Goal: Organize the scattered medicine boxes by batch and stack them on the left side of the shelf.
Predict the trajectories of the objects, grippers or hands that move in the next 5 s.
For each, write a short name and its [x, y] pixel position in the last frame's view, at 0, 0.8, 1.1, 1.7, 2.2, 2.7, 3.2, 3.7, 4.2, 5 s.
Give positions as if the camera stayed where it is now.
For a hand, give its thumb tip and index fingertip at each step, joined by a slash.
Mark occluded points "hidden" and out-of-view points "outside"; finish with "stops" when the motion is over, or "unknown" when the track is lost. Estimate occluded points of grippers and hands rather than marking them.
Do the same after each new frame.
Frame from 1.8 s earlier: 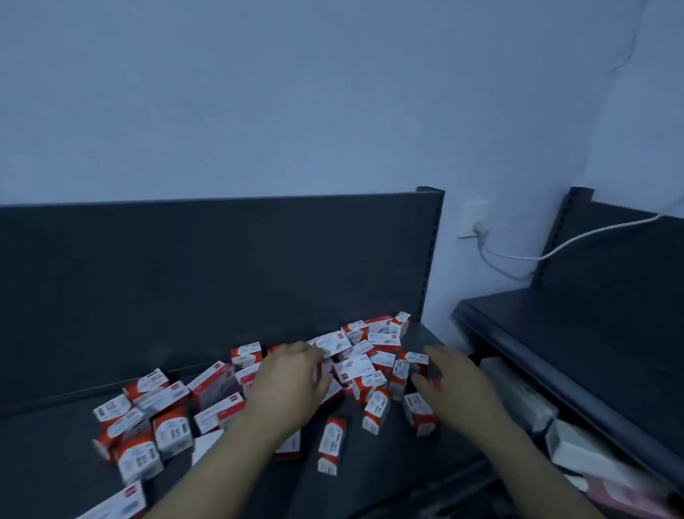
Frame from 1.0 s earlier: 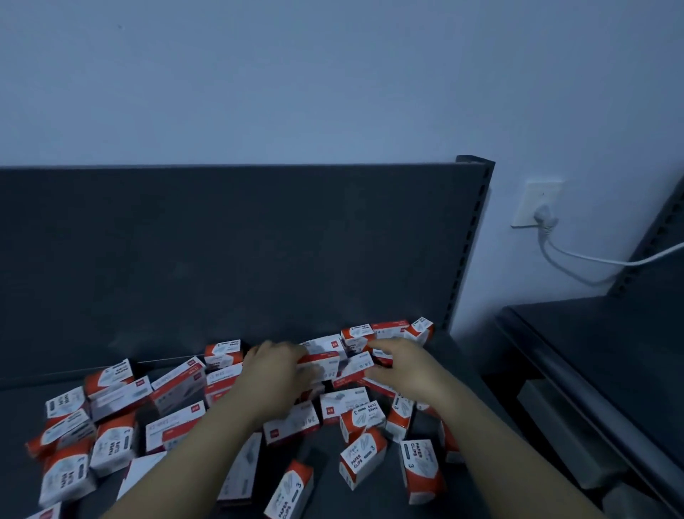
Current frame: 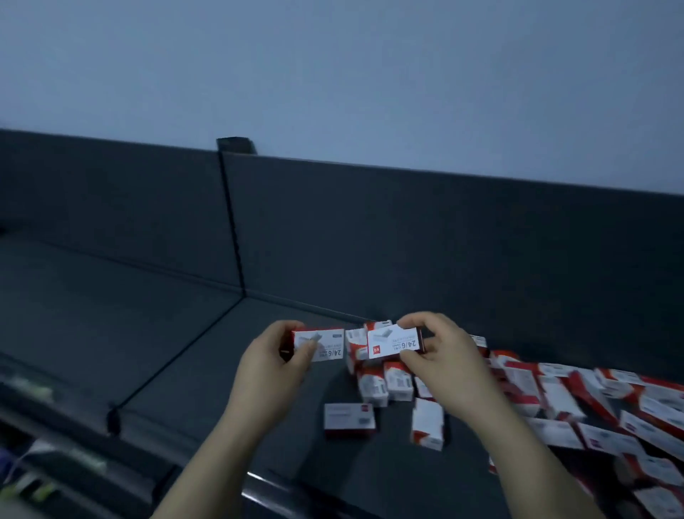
flat red and white staple box: [320, 344] outside outside outside [4, 272] stops
flat red and white staple box: [393, 341] [66, 310] [41, 286] [41, 266] [34, 266] [24, 274] stops
left hand: [313, 339]/[312, 331] outside outside outside outside outside [26, 267]/[37, 255] [105, 320]/[129, 301] [245, 385]/[270, 364] [484, 401]/[483, 386]
right hand: [404, 352]/[396, 330] [69, 313]/[45, 299] [43, 288]/[26, 266] [37, 267]/[36, 251] [25, 270]/[24, 258] [13, 261]/[42, 253] [52, 268]/[82, 256] [132, 360]/[168, 345] [282, 446]/[333, 429] [534, 425]/[553, 400]

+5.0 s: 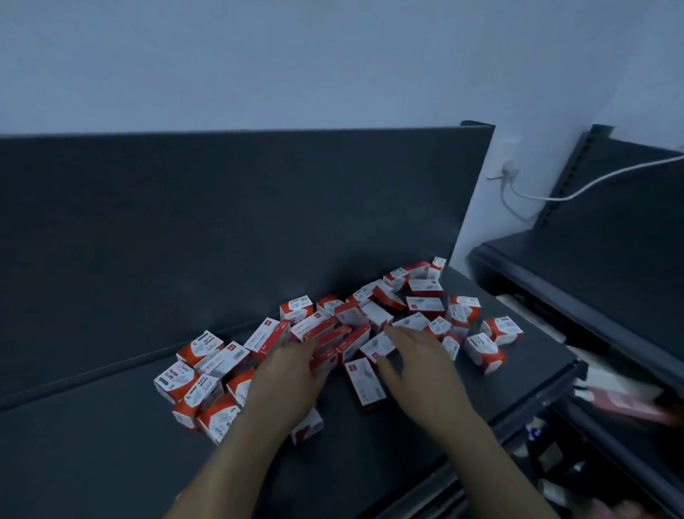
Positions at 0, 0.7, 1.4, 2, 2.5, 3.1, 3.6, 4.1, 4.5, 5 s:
flat red and white staple box: [327, 340] [287, 343] outside hidden hidden hidden hidden hidden hidden hidden
flat red and white staple box: [354, 342] [355, 339] outside hidden hidden hidden hidden hidden hidden hidden
left hand: [335, 360]/[327, 346] [294, 351]/[288, 345] outside unknown
right hand: [378, 354]/[379, 325] [358, 334]/[344, 325] [10, 509]/outside unknown

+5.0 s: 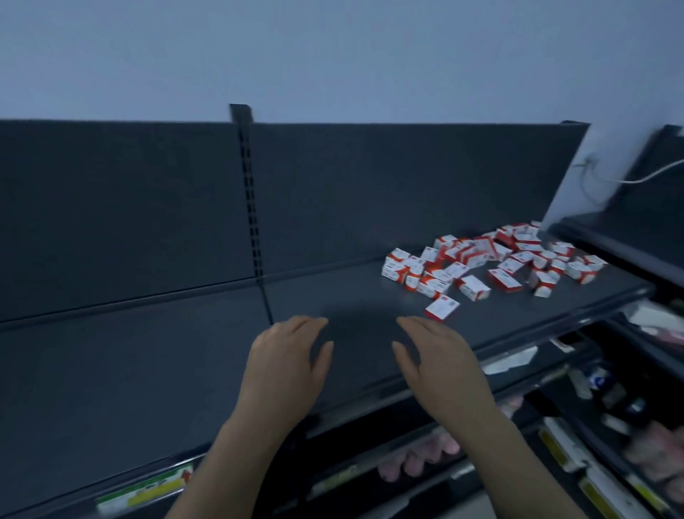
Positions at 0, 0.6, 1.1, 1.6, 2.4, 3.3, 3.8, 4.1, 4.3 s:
orange and white paper clip box: hidden [556, 268] [556, 268] [566, 262] [509, 256] [253, 347] [172, 342] [155, 334] [152, 333]
orange and white paper clip box: [580, 272] [580, 272] [580, 272] [584, 266] [531, 248] [314, 297] [232, 301] [202, 316] [193, 323]
left hand: [330, 334]/[326, 312] [494, 276]/[492, 260] [564, 255]/[558, 246] [576, 262]/[559, 255] [509, 261]/[508, 250] [246, 345]/[254, 336] [180, 347]/[165, 362] [168, 334]/[146, 340] [162, 334]/[146, 333]
right hand: [397, 351]/[402, 328] [544, 292]/[544, 276] [602, 267]/[597, 257] [591, 265]/[590, 263] [535, 260]/[528, 235] [313, 313]/[299, 286] [234, 316]/[222, 298] [202, 329]/[212, 317] [192, 340]/[207, 324]

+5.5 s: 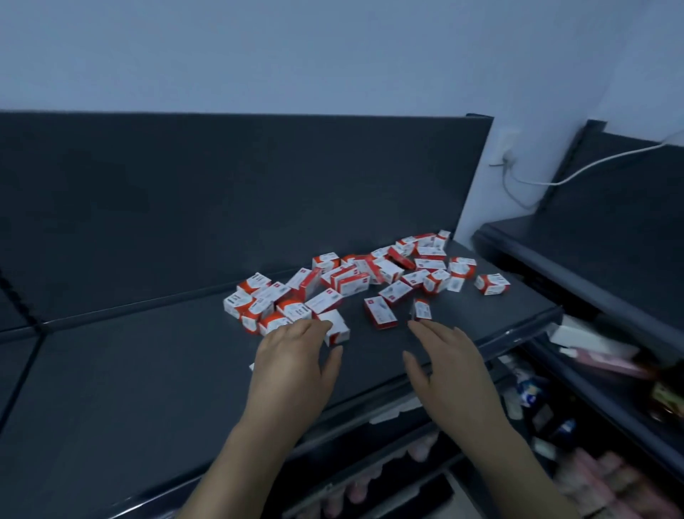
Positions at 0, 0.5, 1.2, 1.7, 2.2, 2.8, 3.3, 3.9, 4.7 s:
orange and white paper clip box: [436, 280] [436, 280] [440, 273] [423, 275] [297, 317] outside outside outside outside
orange and white paper clip box: [492, 284] [492, 284] [490, 283] [467, 273] [346, 293] [53, 401] outside outside outside
left hand: [337, 349]/[331, 330] [428, 277]/[420, 258] [448, 267]/[442, 253] [431, 272]/[420, 256] [301, 320]/[283, 296] outside outside outside outside
right hand: [406, 355]/[410, 324] [474, 298]/[479, 279] [493, 284]/[491, 259] [470, 283]/[467, 262] [353, 306]/[340, 280] [67, 417]/[36, 392] outside outside outside

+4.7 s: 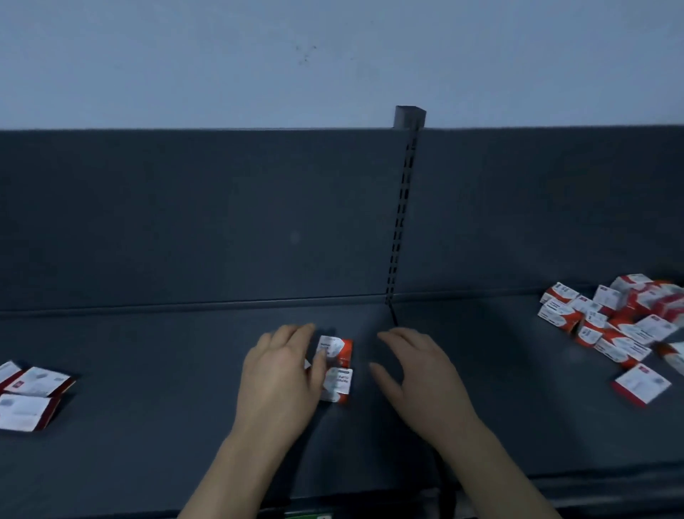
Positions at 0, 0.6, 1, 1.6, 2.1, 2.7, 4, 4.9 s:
flat red and white staple box: hidden hidden hidden hidden hidden outside [483, 427] [34, 480]
flat red and white staple box: outside outside outside outside outside outside [628, 374] [147, 401]
left hand: [321, 353]/[313, 328] [570, 381]/[557, 347] outside outside outside outside [566, 437]/[525, 406] [33, 492]/outside
right hand: [373, 367]/[380, 337] [676, 412]/[679, 372] outside outside outside outside [598, 380]/[578, 356] [160, 406]/[130, 384]

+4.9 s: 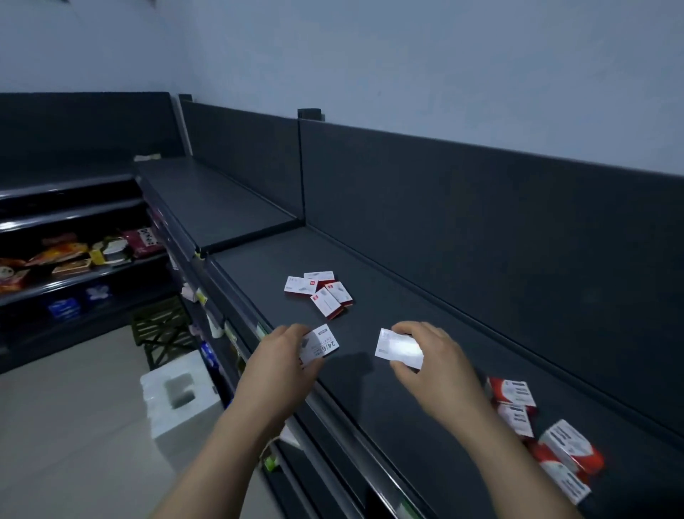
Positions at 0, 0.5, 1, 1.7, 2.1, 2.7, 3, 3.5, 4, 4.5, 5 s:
flat red and white staple box: [317, 344] [304, 307] [308, 294] [298, 293] [298, 293] hidden hidden hidden hidden hidden hidden
flat red and white staple box: [399, 348] [341, 291] [329, 267] [318, 266] [309, 266] hidden hidden hidden hidden hidden hidden
left hand: [322, 350]/[314, 325] [297, 305]/[295, 295] [305, 285]/[308, 269] [323, 288]/[331, 277] [389, 369]/[405, 353] outside unknown
right hand: [398, 357]/[390, 328] [350, 305]/[348, 287] [332, 276]/[338, 269] [350, 297]/[373, 279] [435, 435]/[475, 422] unknown

